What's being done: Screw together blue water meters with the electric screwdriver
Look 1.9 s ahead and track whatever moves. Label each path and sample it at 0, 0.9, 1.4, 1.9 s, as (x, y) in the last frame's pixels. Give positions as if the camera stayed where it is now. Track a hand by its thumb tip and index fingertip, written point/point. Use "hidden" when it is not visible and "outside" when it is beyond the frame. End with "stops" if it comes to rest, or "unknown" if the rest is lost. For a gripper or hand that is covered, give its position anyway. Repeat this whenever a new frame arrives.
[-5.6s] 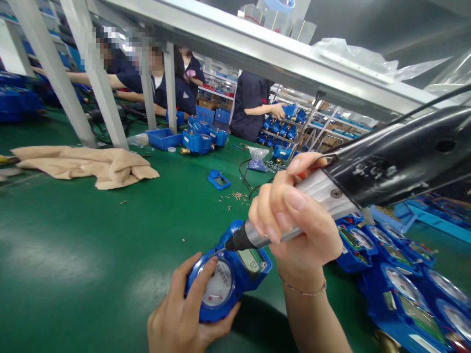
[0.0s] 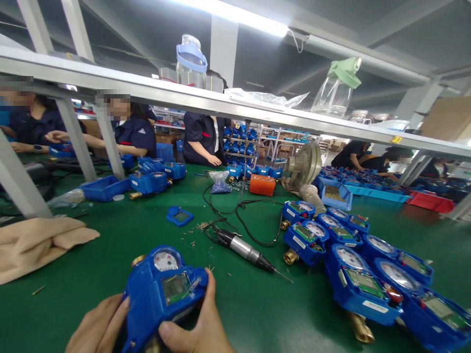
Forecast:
blue water meter with brass fittings: (163, 296) (179, 274) (152, 295) (164, 300)
left hand: (121, 310)/(132, 297) (163, 252)/(171, 246) unknown
right hand: (163, 337)/(200, 270) (173, 311)/(193, 268) (159, 344)/(159, 290) (183, 325)/(130, 346)

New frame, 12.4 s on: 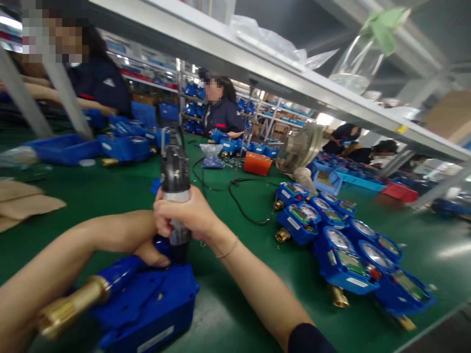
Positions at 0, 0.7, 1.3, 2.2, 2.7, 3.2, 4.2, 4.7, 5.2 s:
blue water meter with brass fittings: hidden (143, 302) (147, 281) (150, 281) (152, 281) (150, 281) (152, 282) (151, 282) (149, 300)
black and silver electric screwdriver: (177, 196) (176, 202) (186, 202) (179, 203) (183, 203) (181, 203) (185, 204) (183, 204) (182, 202)
right hand: (142, 212)/(158, 207) (147, 205)/(158, 198) (158, 206)/(169, 199) (155, 208)/(163, 199) (155, 207)/(165, 200) (157, 205)/(162, 193) (160, 207)/(169, 199) (160, 209)/(167, 194) (156, 206)/(166, 201)

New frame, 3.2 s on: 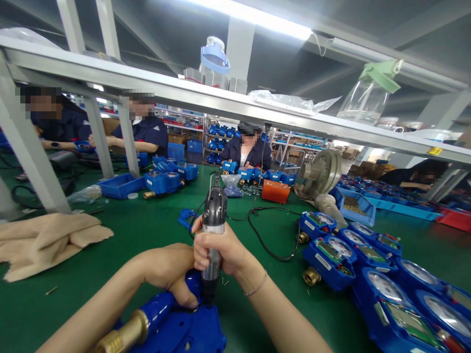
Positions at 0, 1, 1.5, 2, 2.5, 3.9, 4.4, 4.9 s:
blue water meter with brass fittings: (179, 322) (181, 323) (180, 322) (178, 345) (177, 346) (175, 348) outside (176, 350)
right hand: (196, 241)/(198, 229) (197, 243)/(203, 234) (197, 244)/(201, 230) (195, 242)/(201, 237) (196, 241)/(202, 238) (205, 244)/(209, 240) (236, 218)/(204, 230) (239, 214)/(207, 232)

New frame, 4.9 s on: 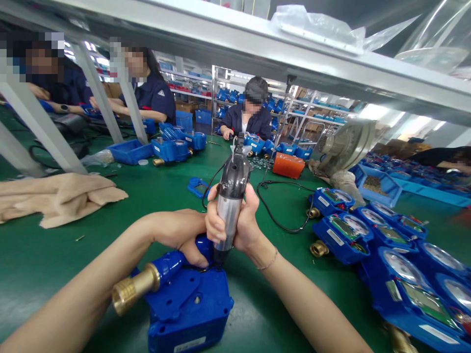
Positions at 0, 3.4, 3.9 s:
black and silver electric screwdriver: (230, 206) (259, 249) (262, 238)
right hand: (250, 181)/(213, 199) (246, 237)/(243, 237) (243, 235)/(248, 234)

